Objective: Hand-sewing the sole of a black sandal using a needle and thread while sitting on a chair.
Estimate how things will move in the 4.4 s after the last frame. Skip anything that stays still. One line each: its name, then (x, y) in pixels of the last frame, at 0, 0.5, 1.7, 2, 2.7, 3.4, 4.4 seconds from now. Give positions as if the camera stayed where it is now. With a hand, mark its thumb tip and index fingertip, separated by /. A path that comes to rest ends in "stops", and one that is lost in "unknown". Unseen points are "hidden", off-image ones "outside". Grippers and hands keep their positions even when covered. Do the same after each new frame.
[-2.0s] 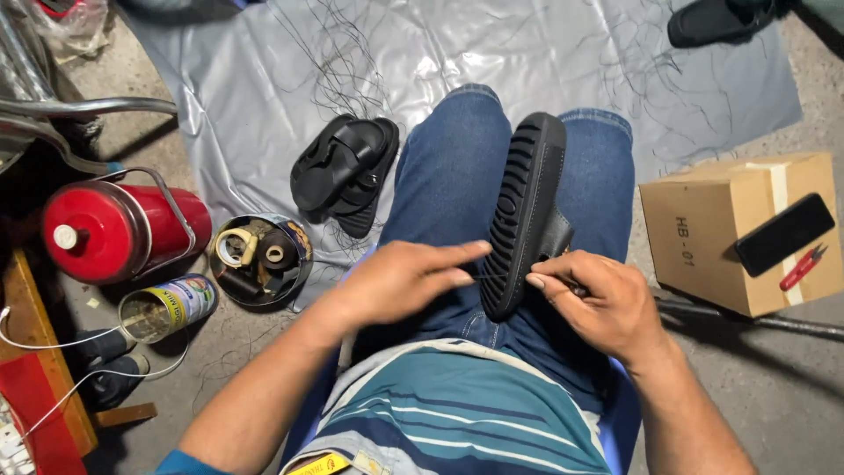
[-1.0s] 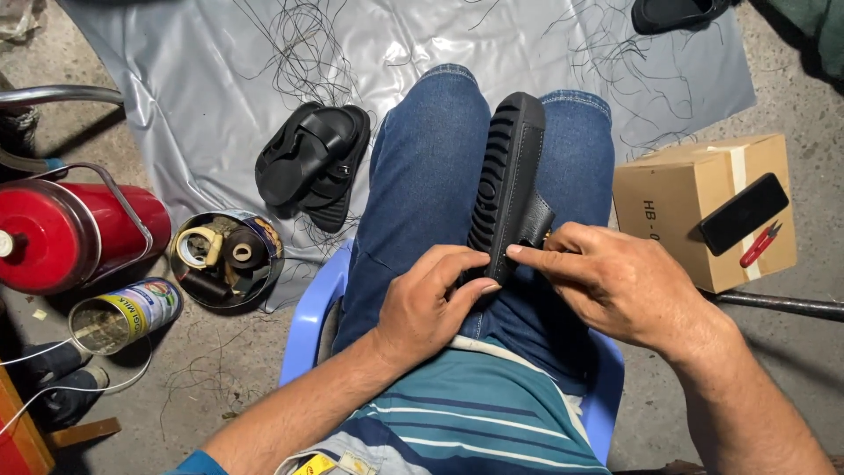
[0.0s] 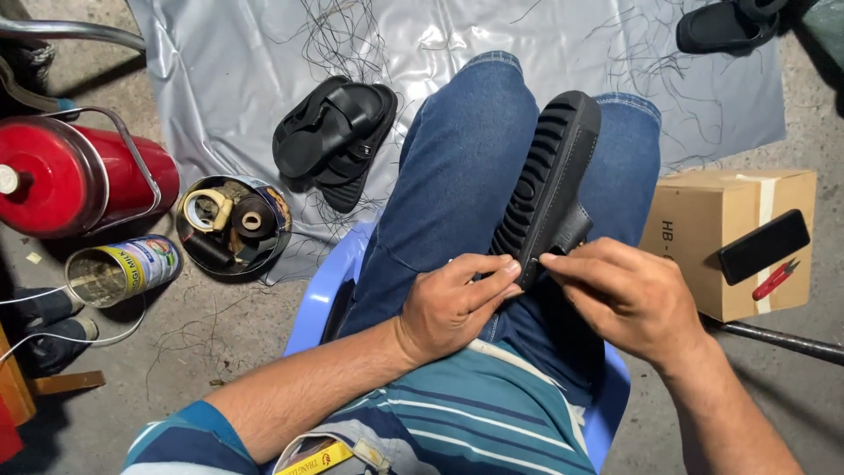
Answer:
sewing awl needle: (541, 261) (546, 254) (585, 269) (563, 270) (588, 298) (578, 269) (554, 247)
black sewing thread: hidden (506, 260) hidden hidden (533, 271) hidden (519, 254)
left hand: (519, 288)/(520, 268) (464, 275)/(477, 265) (561, 291)/(570, 250) (541, 264)/(551, 255) (521, 296)/(531, 290) (500, 321)/(516, 335) (489, 241)/(492, 210)
right hand: (564, 276)/(549, 256) (564, 284)/(555, 255) (636, 320)/(595, 260) (567, 279)/(556, 252) (574, 304)/(566, 294) (567, 269)/(571, 258) (596, 286)/(560, 241)

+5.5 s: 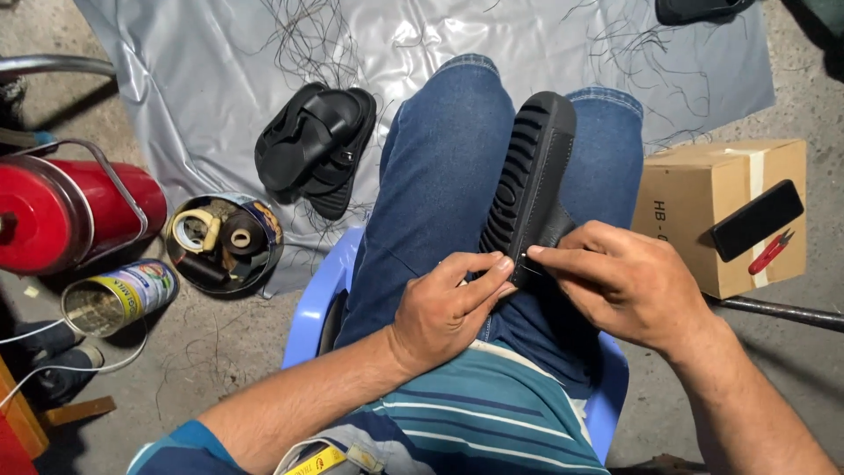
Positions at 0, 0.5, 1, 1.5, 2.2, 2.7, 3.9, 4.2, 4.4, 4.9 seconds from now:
black sandal with ribbed sole: (531, 193) (530, 201) (530, 202) (525, 204) (537, 194) (533, 206) (530, 200) (530, 202) (528, 206) (526, 213)
sewing awl needle: (530, 256) (530, 258) hidden hidden (571, 254) (581, 303) (569, 301) (566, 300) (556, 269) (570, 274)
black sewing thread: hidden (495, 268) hidden hidden hidden (525, 281) (522, 268) hidden hidden hidden
left hand: (510, 287)/(511, 263) (472, 283)/(481, 265) (486, 257)/(491, 226) (481, 269)/(530, 246) (541, 270)/(548, 252) (518, 263)/(529, 247) (480, 285)/(497, 244) (469, 303)/(479, 308) (431, 333)/(461, 335) (458, 277)/(485, 253)
right hand: (558, 270)/(533, 251) (547, 278)/(538, 254) (564, 286)/(532, 256) (624, 318)/(569, 256) (626, 301)/(585, 241) (540, 306)/(529, 295) (555, 287)/(565, 253) (554, 285)/(552, 274) (549, 254)/(547, 246) (548, 269)/(547, 255)

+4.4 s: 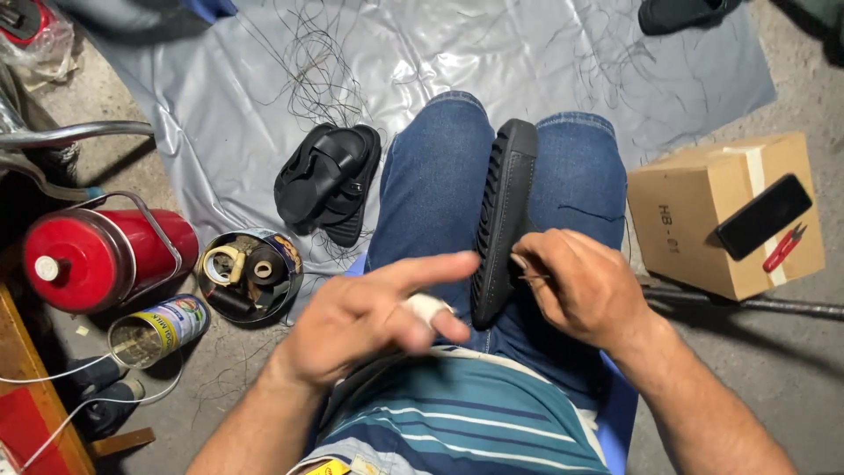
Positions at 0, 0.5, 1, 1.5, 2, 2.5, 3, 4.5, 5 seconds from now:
black sandal with ribbed sole: (504, 222) (502, 228) (505, 220) (504, 218) (501, 203) (502, 221) (507, 213) (501, 224) (503, 225)
sewing awl needle: (534, 277) (547, 281) (509, 264) (507, 262) (504, 259) (502, 264) hidden hidden (537, 266)
left hand: (406, 335)/(434, 337) (445, 290)/(470, 267) (486, 302)/(479, 263) (486, 293)/(483, 268) (490, 291)/(484, 269) (438, 297)/(447, 295) (462, 281)/(506, 246) (459, 308)/(473, 298) (418, 345)/(444, 357)
right hand: (527, 264)/(524, 257) (527, 277)/(525, 265) (549, 292)/(510, 261) (550, 299)/(510, 258) (528, 272)/(512, 257) (534, 286)/(511, 259) (538, 298)/(512, 260) outside (520, 264)/(516, 254)

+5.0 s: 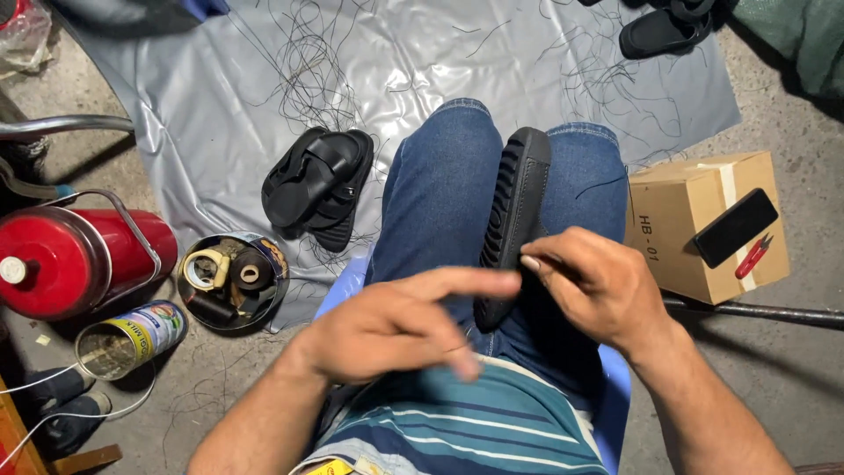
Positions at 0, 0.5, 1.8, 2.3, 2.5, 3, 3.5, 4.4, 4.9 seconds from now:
black sandal with ribbed sole: (513, 224) (516, 220) (516, 211) (510, 212) (521, 228) (501, 263) (498, 245) (504, 244) (506, 247)
sewing awl needle: (546, 264) (550, 260) hidden (513, 253) hidden hidden hidden (537, 286) (512, 299)
left hand: (445, 338)/(470, 350) (470, 278)/(497, 254) (497, 288)/(494, 262) (506, 305)/(489, 262) (504, 313)/(489, 266) (460, 326)/(463, 306) (465, 284)/(469, 261) (508, 299)/(515, 287) (487, 311)/(493, 303)
right hand: (530, 262)/(525, 253) (527, 253)/(523, 240) (546, 282)/(517, 251) (527, 265)/(518, 249) (537, 281)/(523, 266) (527, 311)/(510, 289) (531, 299)/(508, 279) (572, 319)/(539, 269) (517, 306)/(524, 297)

